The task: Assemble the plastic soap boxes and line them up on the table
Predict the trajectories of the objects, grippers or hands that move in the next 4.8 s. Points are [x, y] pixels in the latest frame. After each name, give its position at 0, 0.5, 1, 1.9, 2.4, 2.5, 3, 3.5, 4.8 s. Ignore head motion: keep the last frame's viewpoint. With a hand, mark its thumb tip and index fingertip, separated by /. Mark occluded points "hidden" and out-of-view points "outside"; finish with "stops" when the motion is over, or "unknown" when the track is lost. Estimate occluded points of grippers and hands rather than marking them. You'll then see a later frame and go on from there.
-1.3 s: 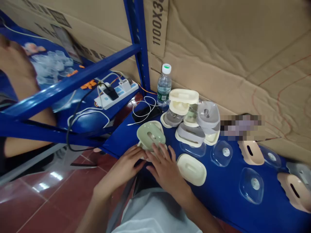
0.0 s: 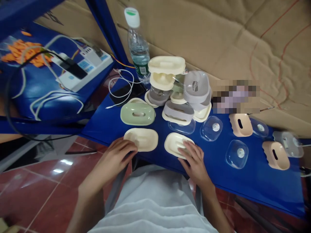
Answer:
green slotted soap dish: [138, 114] [138, 114] [182, 145] [177, 146] [184, 152] [183, 152] [183, 149] [192, 166] [254, 155]
cream soap box tray: [141, 139] [141, 139] [141, 139] [141, 139] [141, 139] [141, 139] [141, 139] [143, 139] [184, 150]
clear plastic lid: [237, 154] [237, 154] [237, 154] [238, 154] [186, 157] [185, 154] [184, 149] [193, 166] hidden
left hand: [136, 153]/[136, 153] [129, 125]/[131, 120] [168, 153]/[176, 151] [167, 155]/[170, 153] [172, 156]/[180, 146] [171, 156]/[180, 146] [174, 157]/[179, 149] [151, 154]/[155, 144] [174, 156]/[175, 155]
right hand: [181, 158]/[178, 151] [179, 158]/[174, 153] [186, 160]/[190, 147] [214, 149]/[229, 141] [189, 170]/[190, 155] [185, 166]/[183, 152] [183, 164]/[182, 150] [194, 178]/[198, 166] [236, 129]/[240, 124]

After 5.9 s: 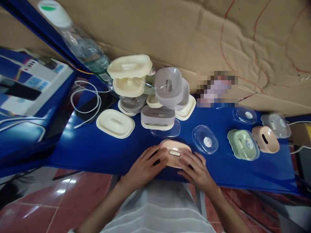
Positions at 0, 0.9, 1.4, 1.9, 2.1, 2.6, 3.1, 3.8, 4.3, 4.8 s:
peach slotted soap dish: [175, 153] [172, 154] [199, 142] [221, 131] stops
peach slotted soap dish: [265, 139] [265, 139] [265, 139] [265, 139] [264, 141] [201, 152] [157, 151] [163, 149] [172, 155] [178, 153]
cream soap box tray: [115, 124] [115, 124] [115, 124] [132, 145] [160, 155] [165, 150] hidden hidden hidden hidden
clear plastic lid: [205, 139] [174, 155] [200, 143] [223, 131] stops
clear plastic lid: [244, 115] [244, 115] [244, 115] [244, 115] [244, 115] [244, 115] [244, 115] [244, 115] [241, 116] [182, 151]
left hand: [163, 165]/[168, 161] [166, 164]/[166, 143] [151, 157]/[154, 145] [133, 166]/[139, 159] [162, 173]/[175, 168] [165, 163]/[167, 149] [151, 164]/[152, 150] [153, 160]/[158, 148] [161, 166]/[164, 147] [168, 164]/[169, 141]
right hand: [182, 168]/[177, 160] [175, 166]/[172, 152] [192, 156]/[196, 142] [270, 153]/[270, 144] [260, 150]/[265, 146] [212, 169]/[211, 161] [169, 164]/[164, 156] [251, 123]/[246, 116] [238, 119]/[246, 113] [185, 165]/[188, 151]

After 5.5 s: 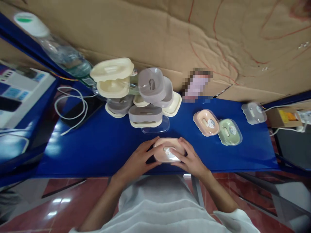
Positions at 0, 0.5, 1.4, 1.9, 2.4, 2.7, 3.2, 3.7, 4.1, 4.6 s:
peach slotted soap dish: [168, 150] [189, 142] [207, 128] [214, 121] [216, 124] stops
clear plastic lid: [170, 151] [191, 143] [210, 128] [217, 121] stops
left hand: [158, 161]/[163, 144] [165, 159]/[170, 145] [157, 160]/[163, 154] [157, 161]/[162, 156] [144, 142]/[145, 128] [145, 140]/[148, 128] [144, 141]/[148, 135] [138, 137]/[140, 128] [133, 136]/[134, 126] [131, 140]/[133, 131]
right hand: [174, 162]/[170, 151] [188, 156]/[194, 143] [203, 139]/[217, 127] [208, 132]/[230, 122] [253, 112]/[260, 112] [235, 126]/[236, 115] [215, 135]/[225, 122] [215, 136]/[223, 126] [217, 135]/[222, 126] [216, 134]/[221, 124]

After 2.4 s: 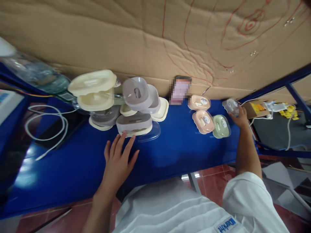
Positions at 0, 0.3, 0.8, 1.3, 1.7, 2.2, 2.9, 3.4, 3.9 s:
left hand: [135, 151]/[134, 136] [136, 149]/[138, 136] [135, 150]/[139, 143] [128, 147]/[129, 137] [122, 147]/[122, 136] [121, 152]/[122, 142] [121, 153]/[123, 143] [122, 153]/[124, 143] [124, 152]/[126, 143]
right hand: [230, 107]/[236, 106] [218, 121]/[217, 112] [203, 132]/[209, 119] [203, 133]/[208, 123] [205, 132]/[207, 123] [203, 131]/[206, 121] [201, 130]/[204, 119] [200, 128]/[205, 116] [200, 125]/[202, 114]

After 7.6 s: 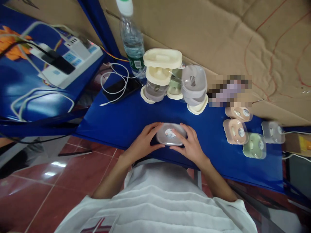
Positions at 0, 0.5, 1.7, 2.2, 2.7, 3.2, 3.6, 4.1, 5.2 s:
clear plastic lid: [171, 133] [220, 152] [269, 157] stops
gray slotted soap dish: [170, 135] [218, 152] [268, 158] stops
cream soap box tray: [163, 58] [163, 58] [163, 58] [163, 58] [159, 59] [150, 127] stops
cream soap box tray: [158, 75] [158, 75] [158, 75] [158, 75] [158, 75] [158, 75] [158, 75] [158, 68] [179, 133]
left hand: [163, 145]/[163, 123] [164, 139]/[170, 130] [159, 125]/[163, 116] [166, 75]/[168, 53] [157, 68]/[164, 64] [146, 139]/[161, 136] [150, 139]/[158, 134] [154, 85]/[156, 73] [175, 154]/[180, 149]
right hand: [172, 146]/[171, 131] [211, 160]/[225, 152] [242, 130]/[242, 123] [198, 115]/[194, 107] [177, 82]/[179, 60] [168, 85]/[166, 70] [174, 138]/[168, 133] [185, 137]/[180, 134] [185, 143]/[184, 133]

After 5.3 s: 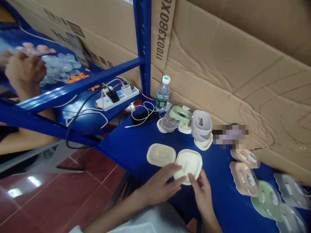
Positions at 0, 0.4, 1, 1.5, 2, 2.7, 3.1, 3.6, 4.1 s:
cream soap box tray: [161, 155] [163, 156] [162, 156] [159, 158] [158, 146] stops
cream soap box tray: [188, 166] [194, 168] [187, 165] [187, 165] [187, 165] hidden hidden hidden hidden
gray slotted soap dish: [202, 121] [202, 121] [202, 121] [204, 123] [196, 165] [189, 168] stops
left hand: [177, 184]/[184, 176] [156, 165]/[162, 150] [156, 165]/[161, 154] [153, 167]/[158, 156] [150, 154]/[157, 149] [177, 170]/[186, 168] [172, 171]/[179, 169] [163, 159]/[168, 155] [163, 160]/[169, 156]
right hand: [189, 174]/[190, 168] [198, 173]/[200, 164] [200, 156]/[201, 147] [197, 129]/[200, 123] [194, 186]/[193, 175] [188, 187]/[185, 176] [191, 189]/[189, 176] [193, 184]/[190, 175] [194, 183]/[191, 175]

